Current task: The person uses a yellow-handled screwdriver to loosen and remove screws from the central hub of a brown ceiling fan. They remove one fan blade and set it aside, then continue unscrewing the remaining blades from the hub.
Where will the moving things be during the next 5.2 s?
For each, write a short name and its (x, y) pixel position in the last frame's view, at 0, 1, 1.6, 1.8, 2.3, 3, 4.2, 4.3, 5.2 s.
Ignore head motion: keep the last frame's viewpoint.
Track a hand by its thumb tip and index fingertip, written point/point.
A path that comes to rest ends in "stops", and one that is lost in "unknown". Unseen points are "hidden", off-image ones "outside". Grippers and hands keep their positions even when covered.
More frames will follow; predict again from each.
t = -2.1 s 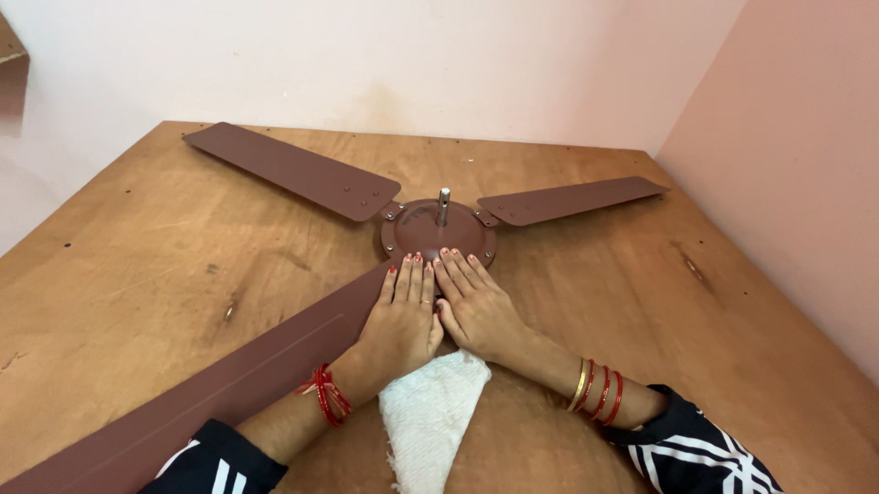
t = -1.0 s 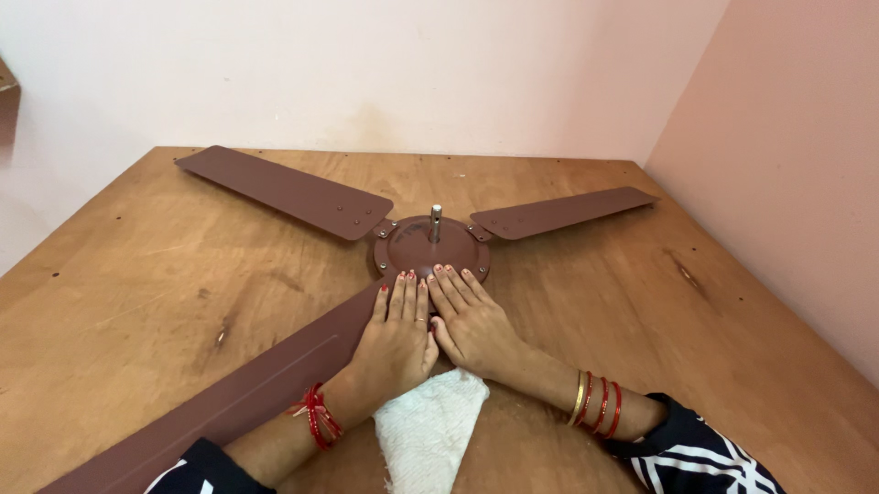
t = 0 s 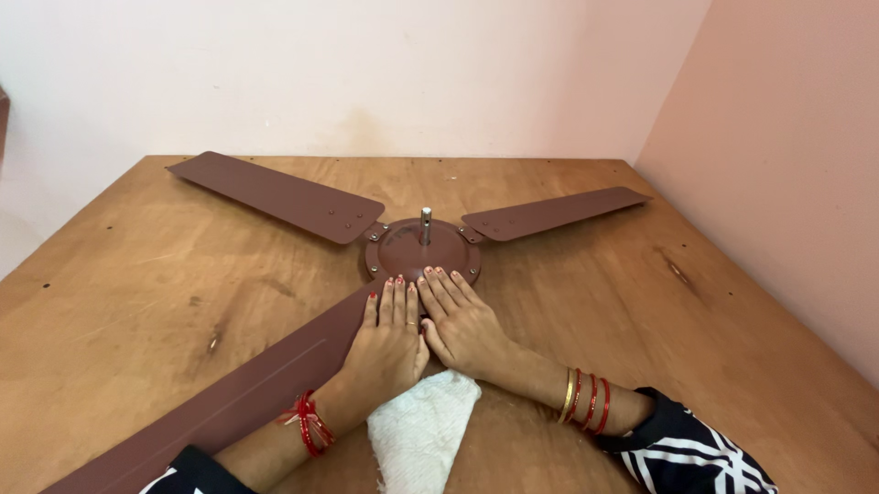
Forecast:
yellow-handled screwdriver: hidden hidden hidden hidden (470, 344) (481, 310) (415, 246) stops
left hand: (417, 339)/(406, 289) (419, 339)/(406, 290) (419, 341)/(406, 292) (419, 340)/(405, 292) (427, 359)/(405, 296) (399, 356)/(405, 308) (405, 362)/(413, 314) stops
right hand: (428, 324)/(426, 283) (426, 325)/(425, 283) (426, 324)/(425, 284) (426, 325)/(423, 285) (455, 306)/(446, 268) (495, 323)/(490, 287) (406, 240)/(416, 234) (406, 240)/(417, 233) (399, 238)/(420, 232)

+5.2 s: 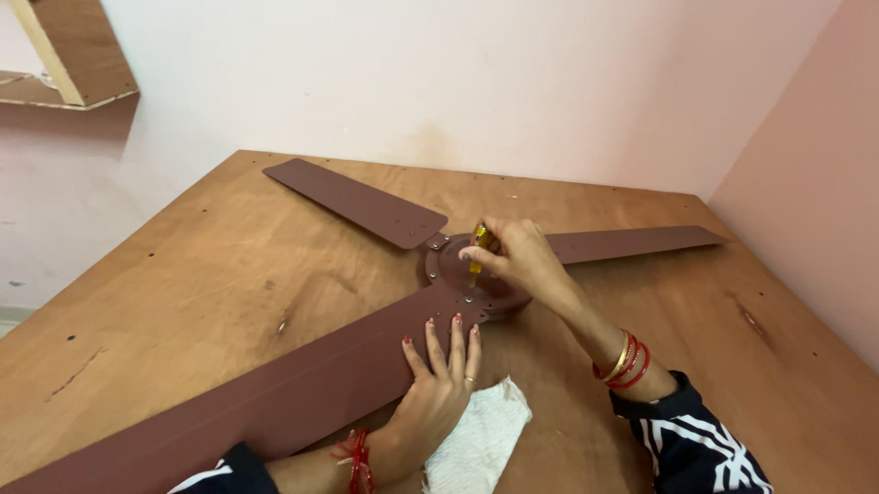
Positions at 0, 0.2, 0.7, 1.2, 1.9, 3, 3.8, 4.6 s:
yellow-handled screwdriver: (478, 257) (476, 260) (468, 261) (464, 263) (466, 271) stops
left hand: (453, 377)/(467, 329) (452, 377)/(466, 329) (423, 364)/(452, 326) (429, 358)/(444, 327) (422, 362)/(425, 341) (409, 363)/(427, 347) stops
right hand: (462, 250)/(483, 247) (464, 249)/(481, 247) (459, 241)/(478, 241) (457, 248)/(467, 239) (460, 268)/(470, 257) (455, 282)/(464, 265) (451, 276)/(466, 268) (451, 286)/(460, 274)

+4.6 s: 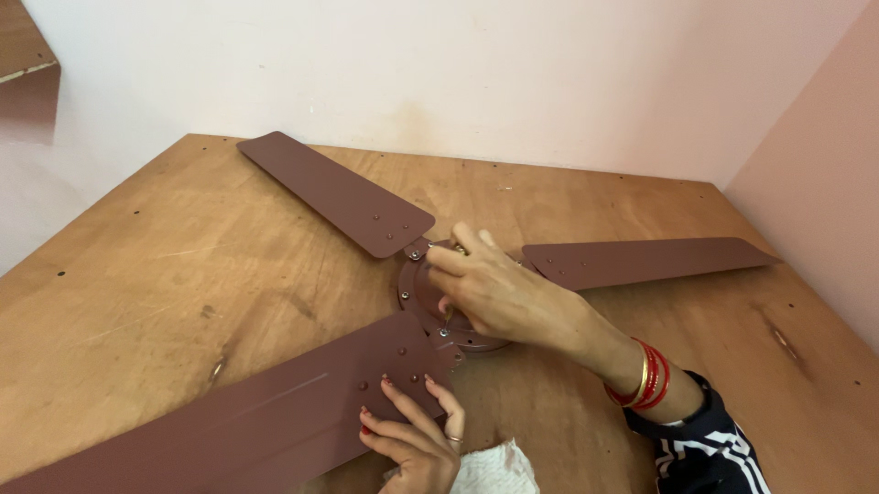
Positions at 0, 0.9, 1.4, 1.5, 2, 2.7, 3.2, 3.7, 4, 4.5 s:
right hand: (441, 308)/(453, 293) (423, 281)/(412, 279) (467, 229)/(477, 278) (456, 223)/(469, 266) (417, 252)/(430, 267) (439, 278)/(445, 270) (454, 272)/(443, 277) (468, 282)/(444, 284) (424, 285)/(426, 267) (455, 289)/(443, 285)

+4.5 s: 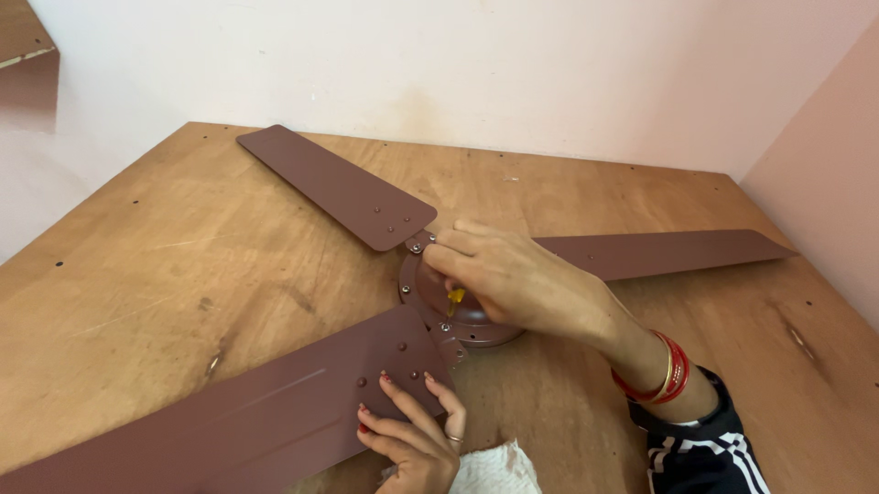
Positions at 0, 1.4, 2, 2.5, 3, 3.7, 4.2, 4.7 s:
right hand: (460, 284)/(447, 280) (466, 282)/(451, 278) (448, 260)/(468, 239) (470, 285)/(447, 276) (444, 284)/(456, 265) (462, 280)/(444, 279) (436, 286)/(424, 260) (457, 290)/(440, 281)

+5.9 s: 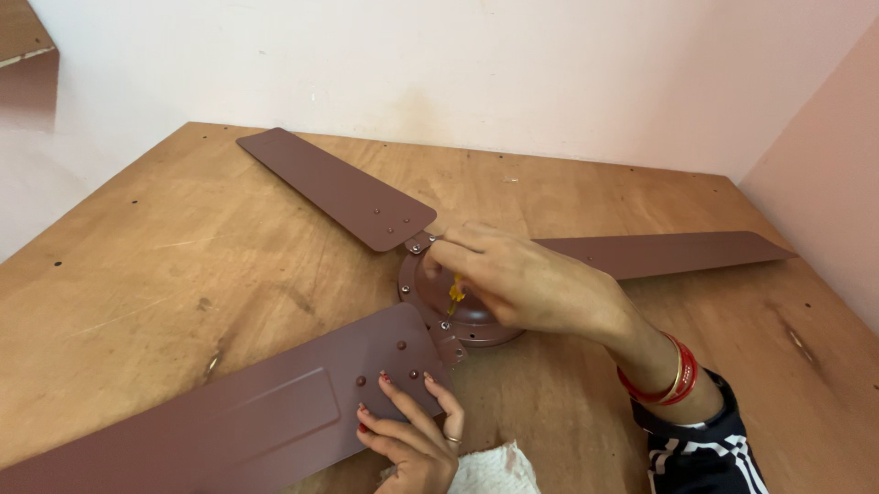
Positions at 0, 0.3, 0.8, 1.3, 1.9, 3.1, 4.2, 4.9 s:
right hand: (464, 288)/(441, 272) (449, 294)/(443, 263) (454, 312)/(447, 300) (454, 298)/(439, 266) (441, 298)/(455, 287) (455, 283)/(444, 254) (450, 279)/(425, 248) (448, 284)/(436, 259)

